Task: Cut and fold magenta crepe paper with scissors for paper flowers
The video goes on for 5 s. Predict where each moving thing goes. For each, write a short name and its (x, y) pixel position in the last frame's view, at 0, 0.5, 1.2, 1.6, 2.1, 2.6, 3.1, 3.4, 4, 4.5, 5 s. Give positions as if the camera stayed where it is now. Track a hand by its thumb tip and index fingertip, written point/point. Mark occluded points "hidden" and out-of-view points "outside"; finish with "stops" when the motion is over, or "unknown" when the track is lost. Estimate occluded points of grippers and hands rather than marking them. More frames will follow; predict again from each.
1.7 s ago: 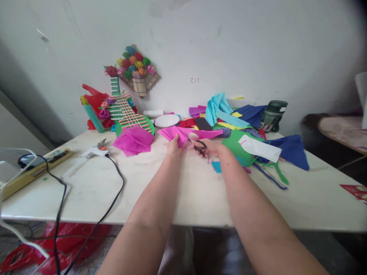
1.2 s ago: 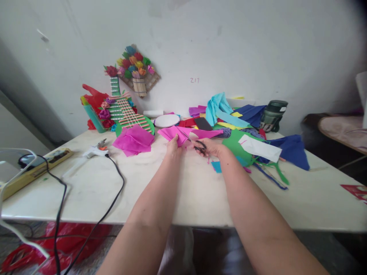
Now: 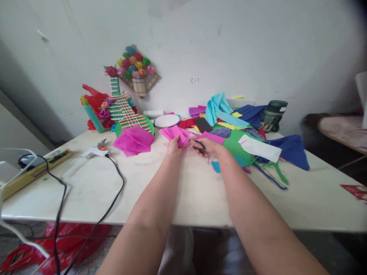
right hand: (190, 143)/(193, 148) (190, 144)/(191, 148) (190, 138)/(191, 147) (191, 138)/(191, 146) (190, 139)/(191, 146) (189, 141)/(191, 146) (191, 137)/(191, 146) (190, 137)/(190, 146) (189, 136)/(188, 144) stops

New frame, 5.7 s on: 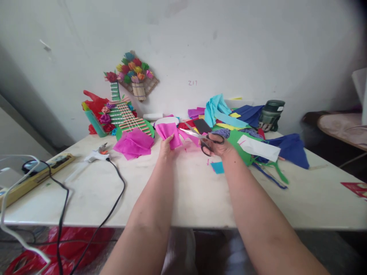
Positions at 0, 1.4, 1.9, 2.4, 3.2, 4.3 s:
black-handled scissors: (202, 137) (194, 135) (191, 134) (189, 133) hidden (198, 127)
folded magenta crepe paper: (170, 135) (178, 137) (179, 136) (180, 138) (181, 140) (185, 143)
left hand: (173, 135)/(171, 132) (180, 137)/(178, 134) (183, 137)/(181, 134) (180, 135)/(181, 133) (182, 136)/(180, 135) (182, 137)/(181, 136)
right hand: (206, 134)/(200, 144) (187, 140)/(190, 136) unknown

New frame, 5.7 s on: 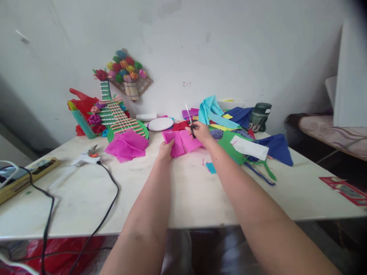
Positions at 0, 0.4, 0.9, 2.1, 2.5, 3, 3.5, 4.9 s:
black-handled scissors: (191, 125) (189, 143) (196, 148) (193, 147) stops
right hand: (185, 128)/(188, 127) (185, 147)/(191, 150) (192, 148)/(194, 154) (188, 144)/(192, 153) (187, 145)/(194, 152) (187, 143)/(193, 152) (187, 144)/(191, 151) (184, 143)/(190, 151)

